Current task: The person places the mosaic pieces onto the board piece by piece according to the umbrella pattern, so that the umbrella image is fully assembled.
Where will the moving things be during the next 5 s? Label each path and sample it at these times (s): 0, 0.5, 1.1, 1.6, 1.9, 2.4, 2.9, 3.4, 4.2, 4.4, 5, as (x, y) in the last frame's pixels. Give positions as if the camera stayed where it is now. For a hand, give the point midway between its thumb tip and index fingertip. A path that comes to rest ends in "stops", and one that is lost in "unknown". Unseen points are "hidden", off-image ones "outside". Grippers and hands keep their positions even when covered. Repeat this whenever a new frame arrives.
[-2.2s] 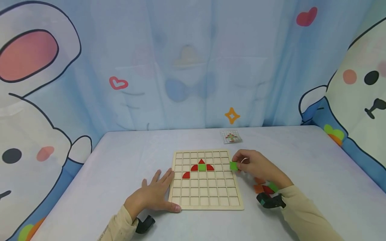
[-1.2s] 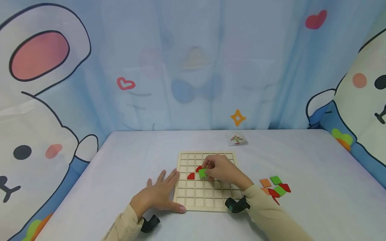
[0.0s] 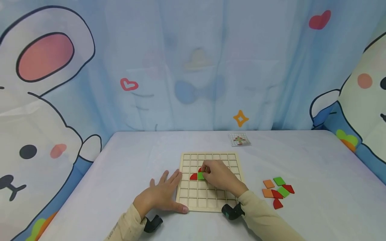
orange square mosaic piece: (269, 184) (269, 184) (269, 184) (269, 184) (269, 184) (268, 182) (254, 172) (230, 168) (213, 173) (212, 175) (210, 176)
right hand: (214, 173) (215, 173) (248, 170) (271, 177) (274, 183) (273, 179) (260, 169) (239, 165) (223, 170) stops

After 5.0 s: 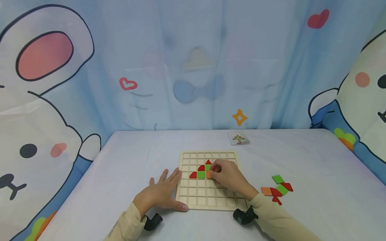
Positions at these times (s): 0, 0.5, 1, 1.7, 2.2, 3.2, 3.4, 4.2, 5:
green square mosaic piece: (278, 179) (278, 179) (278, 179) (278, 179) (278, 179) (270, 176) (267, 174) (239, 166) (219, 173)
right hand: (221, 171) (221, 172) (227, 167) (268, 167) (284, 175) (279, 173) (275, 171) (248, 164) (230, 170)

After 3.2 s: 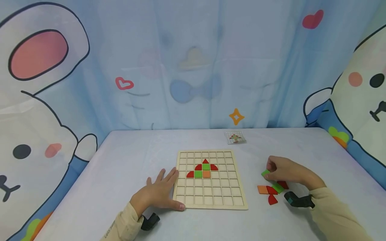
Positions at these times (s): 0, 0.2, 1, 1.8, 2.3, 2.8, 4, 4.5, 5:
green square mosaic piece: (266, 174) (263, 172) (235, 165) (216, 172) stops
right hand: (275, 172) (271, 169) (245, 163) (227, 169) (225, 170) (225, 170) (253, 167) (285, 171) (292, 184)

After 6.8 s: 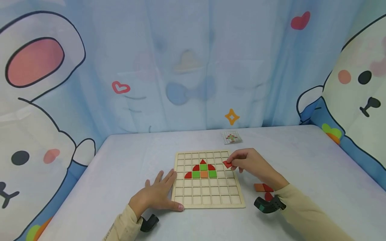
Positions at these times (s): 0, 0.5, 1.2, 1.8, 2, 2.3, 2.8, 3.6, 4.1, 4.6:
red quarter-circle mosaic piece: (227, 164) (220, 171) (220, 174) stops
green square mosaic piece: (274, 184) (274, 184) (274, 184) (274, 184) (274, 184) (274, 184) (274, 184) (274, 180) (252, 172) (224, 174)
right hand: (238, 161) (231, 169) (230, 173) (230, 174) (232, 171) (239, 161) (271, 169) (279, 179) (260, 169) (234, 171)

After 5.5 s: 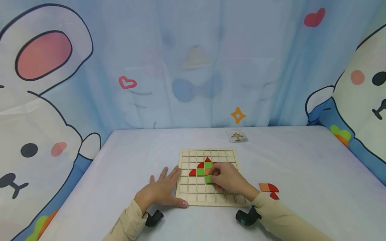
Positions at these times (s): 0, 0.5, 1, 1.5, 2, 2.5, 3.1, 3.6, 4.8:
orange square mosaic piece: (264, 187) (264, 187) (264, 187) (264, 187) (264, 187) (260, 185) (237, 183) (214, 187) (209, 188)
right hand: (220, 176) (223, 175) (247, 170) (270, 183) (272, 186) (267, 181) (247, 180) (225, 183) (221, 185)

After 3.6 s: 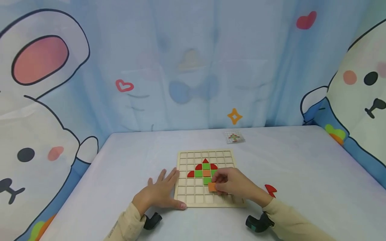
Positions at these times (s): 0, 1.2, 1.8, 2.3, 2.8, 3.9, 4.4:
red quarter-circle mosaic piece: (271, 189) (271, 189) (271, 189) (271, 189) (271, 189) (271, 187) (262, 185)
right hand: (223, 184) (219, 186) (220, 185) (240, 177) (272, 178) (279, 186) (278, 180)

